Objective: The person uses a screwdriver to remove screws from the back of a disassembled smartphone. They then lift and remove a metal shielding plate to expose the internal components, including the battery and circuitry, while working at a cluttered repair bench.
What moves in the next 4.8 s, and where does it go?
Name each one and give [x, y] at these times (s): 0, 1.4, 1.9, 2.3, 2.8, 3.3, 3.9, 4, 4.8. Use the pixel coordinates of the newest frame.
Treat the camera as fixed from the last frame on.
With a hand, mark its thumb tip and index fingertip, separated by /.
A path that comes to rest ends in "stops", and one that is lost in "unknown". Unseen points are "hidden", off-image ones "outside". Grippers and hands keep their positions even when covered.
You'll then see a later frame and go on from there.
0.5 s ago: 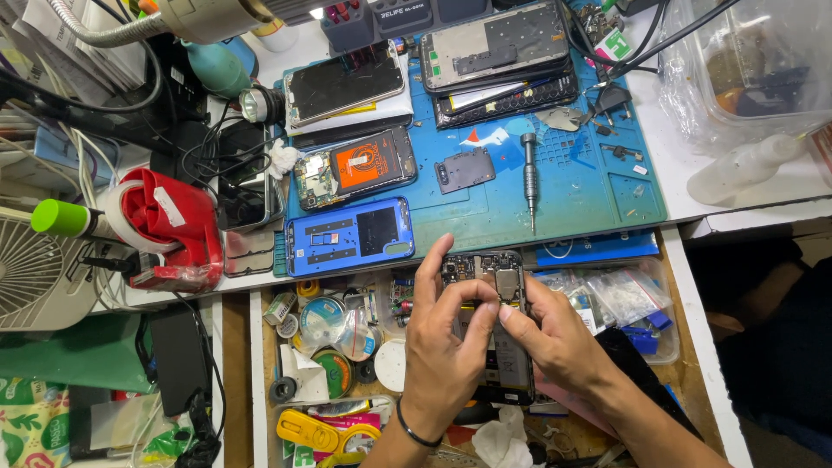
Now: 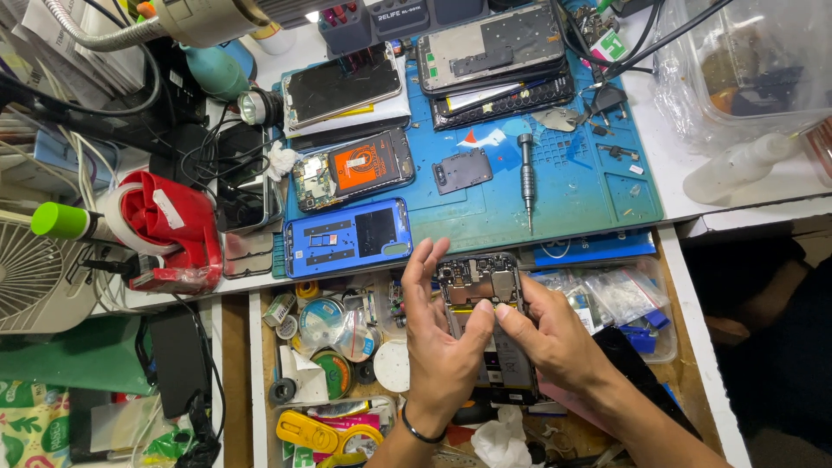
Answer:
left hand: [482, 304]/[431, 242] [490, 305]/[446, 246] [494, 308]/[464, 252] [492, 308]/[483, 263] [496, 305]/[493, 298] [492, 304]/[481, 300] [489, 303]/[482, 297] [490, 299]/[482, 293] [485, 305]/[484, 301]
right hand: [496, 307]/[468, 284] [504, 306]/[477, 291] [506, 302]/[481, 290] [504, 310]/[484, 298] [504, 306]/[477, 282] stops

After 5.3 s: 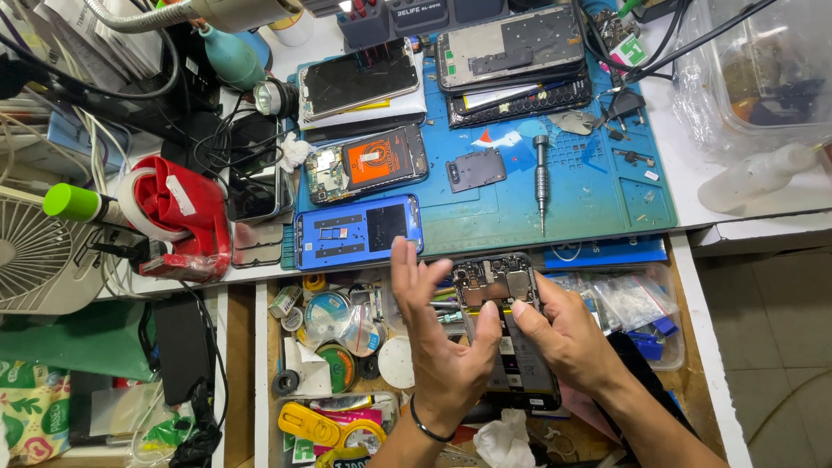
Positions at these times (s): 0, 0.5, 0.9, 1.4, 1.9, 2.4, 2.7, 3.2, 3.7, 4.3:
opened black smartphone with exposed battery and circuit board: [508, 331] [504, 335] [505, 335] [507, 335] [505, 334] [534, 310] [535, 311] [544, 319] [544, 332] [542, 331]
left hand: [486, 308]/[448, 265] [499, 305]/[432, 239] [506, 305]/[434, 241] [504, 310]/[435, 237] [504, 309]/[432, 235] [520, 328]/[514, 275] [523, 334]/[530, 297] [542, 345]/[536, 300] [524, 331]/[529, 332] [520, 331]/[525, 334]
right hand: [514, 303]/[487, 285] [509, 309]/[477, 299] [513, 306]/[481, 304] [513, 307]/[483, 307] [508, 305]/[474, 305] [556, 269]/[528, 259] [550, 267]/[531, 260] [545, 266]/[532, 259] [534, 276]/[533, 274] [534, 278]/[534, 277]

